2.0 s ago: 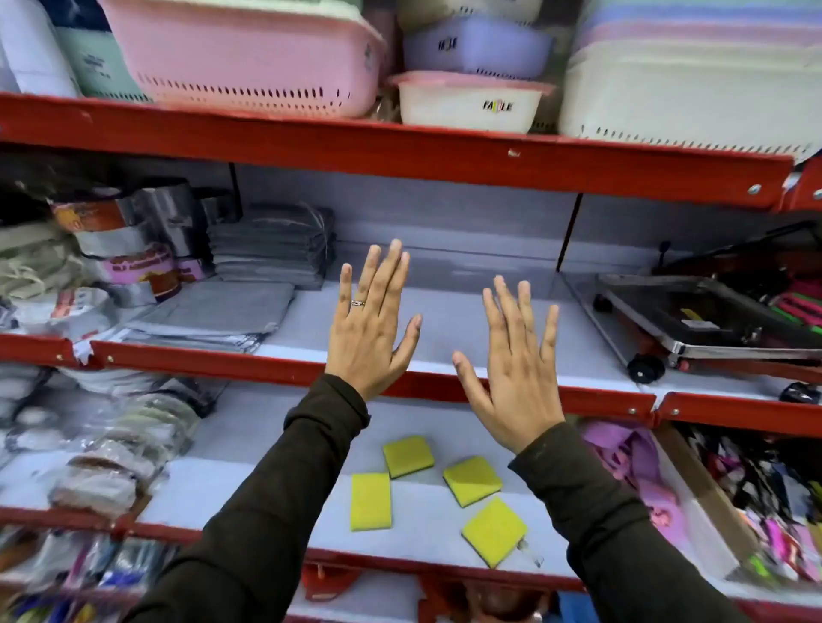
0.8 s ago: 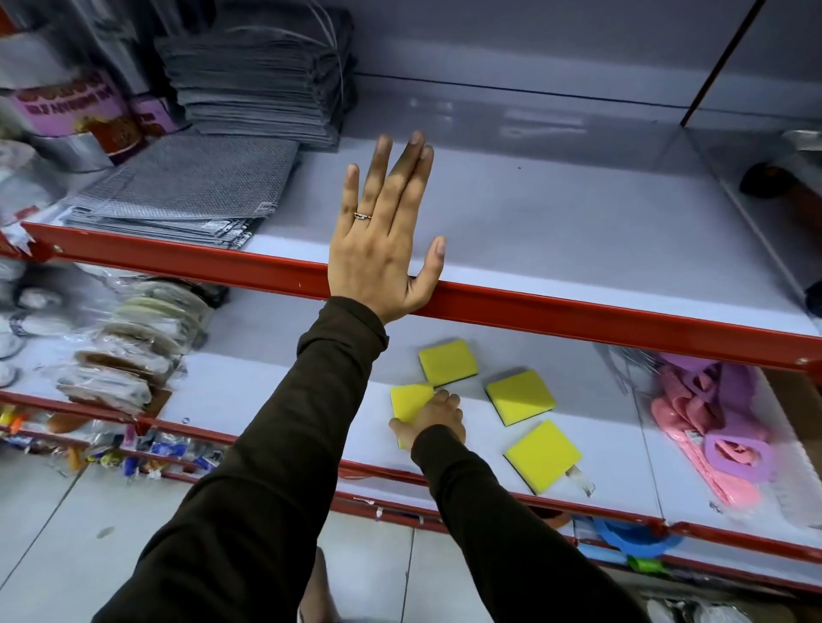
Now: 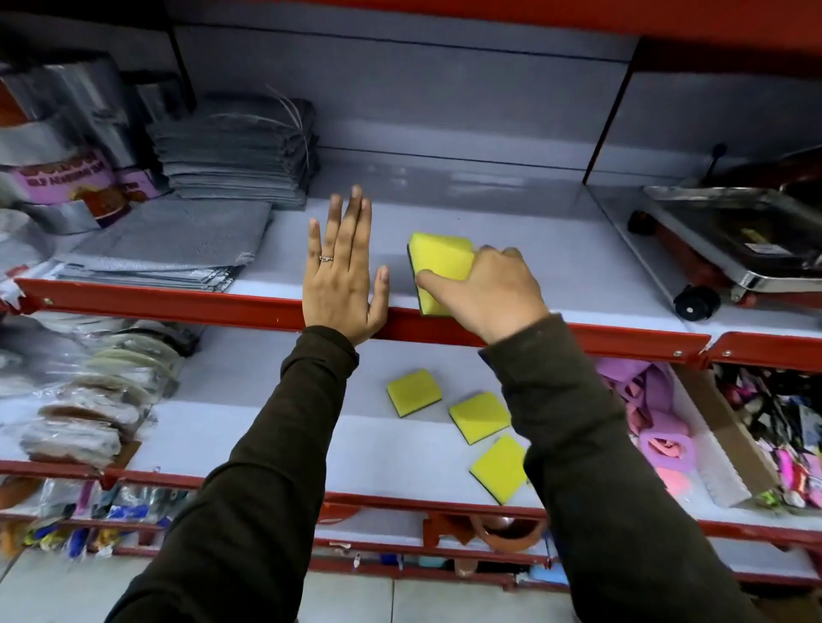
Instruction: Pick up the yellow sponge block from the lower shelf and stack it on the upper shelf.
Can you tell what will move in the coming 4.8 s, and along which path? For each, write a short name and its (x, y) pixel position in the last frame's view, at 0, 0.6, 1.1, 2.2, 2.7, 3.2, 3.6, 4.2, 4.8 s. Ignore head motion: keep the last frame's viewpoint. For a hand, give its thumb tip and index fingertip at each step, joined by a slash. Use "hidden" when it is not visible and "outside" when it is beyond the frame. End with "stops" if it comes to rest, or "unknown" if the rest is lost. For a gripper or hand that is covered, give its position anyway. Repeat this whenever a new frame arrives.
yellow sponge block: (414, 392) (414, 392) (414, 392) (502, 277) (498, 288) stops
yellow sponge block: (479, 416) (479, 416) (479, 416) (479, 416) (479, 416) (478, 418) (464, 432) (557, 290) (561, 293)
right hand: (423, 270)/(469, 270) (401, 326)/(403, 336) (424, 412)/(404, 369) (476, 258)/(518, 273) (485, 318)/(507, 331) (468, 442)/(501, 393) (465, 461)/(465, 392) (563, 319)/(548, 248) (486, 456)/(517, 426)

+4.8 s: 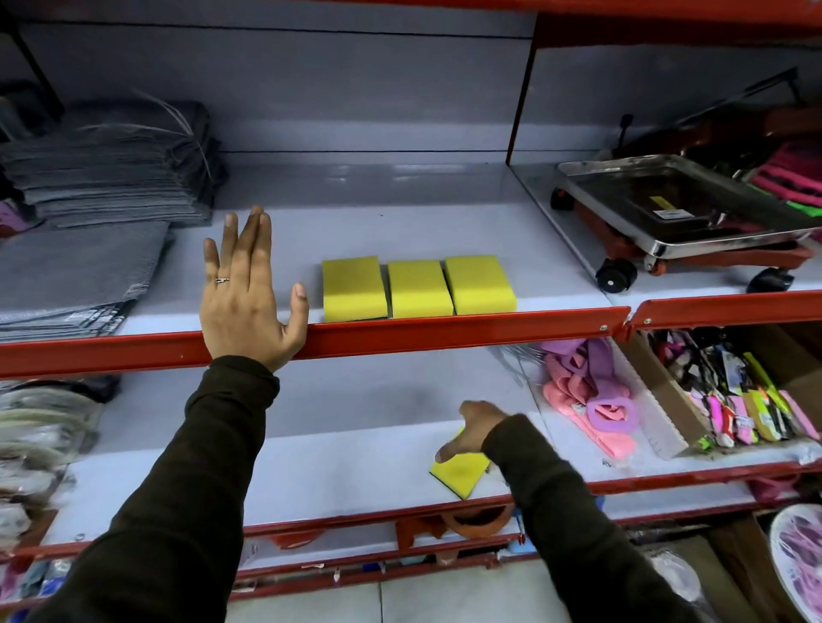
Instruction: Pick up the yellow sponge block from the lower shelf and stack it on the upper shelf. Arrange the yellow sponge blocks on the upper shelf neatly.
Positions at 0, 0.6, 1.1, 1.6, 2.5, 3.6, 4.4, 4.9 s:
yellow sponge block: (353, 289) (353, 289) (353, 289) (353, 289) (351, 287) (362, 299) (362, 299) (338, 297)
yellow sponge block: (419, 289) (419, 289) (419, 289) (419, 289) (415, 287) (421, 298) (402, 293) (397, 294)
yellow sponge block: (480, 284) (480, 284) (480, 284) (480, 284) (486, 284) (508, 294) (458, 288) (455, 293)
yellow sponge block: (460, 470) (434, 433) (540, 265) (540, 279) (547, 278) (565, 285) (519, 283) (513, 286)
left hand: (294, 280)/(252, 215) (293, 281)/(253, 216) (293, 280)/(253, 216) (293, 281)/(255, 218) (346, 317)/(349, 292) (480, 305)/(467, 285) (468, 324)/(460, 311) (399, 313)/(384, 291)
right hand: (435, 459)/(467, 420) (435, 482)/(438, 405) (545, 305)/(551, 248) (558, 285)/(536, 239) (422, 334)/(412, 285) (553, 316)/(548, 274) (529, 330)/(507, 299) (514, 323)/(491, 287)

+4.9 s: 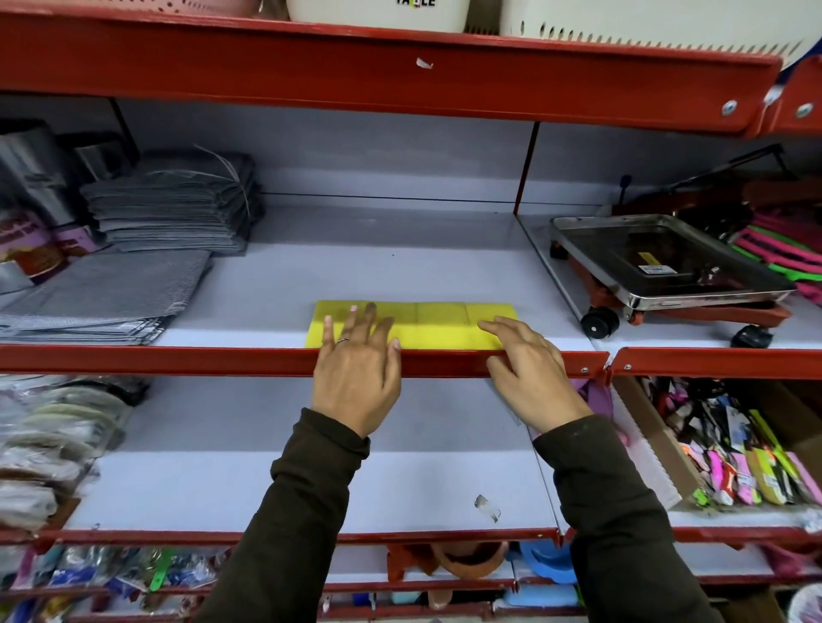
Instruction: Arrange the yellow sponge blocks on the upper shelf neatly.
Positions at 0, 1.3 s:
yellow sponge block: (390, 325) (374, 347)
yellow sponge block: (492, 325) (484, 351)
left hand: (391, 342)/(383, 322) (399, 258)/(385, 194)
right hand: (494, 358)/(478, 325) (473, 228)/(470, 180)

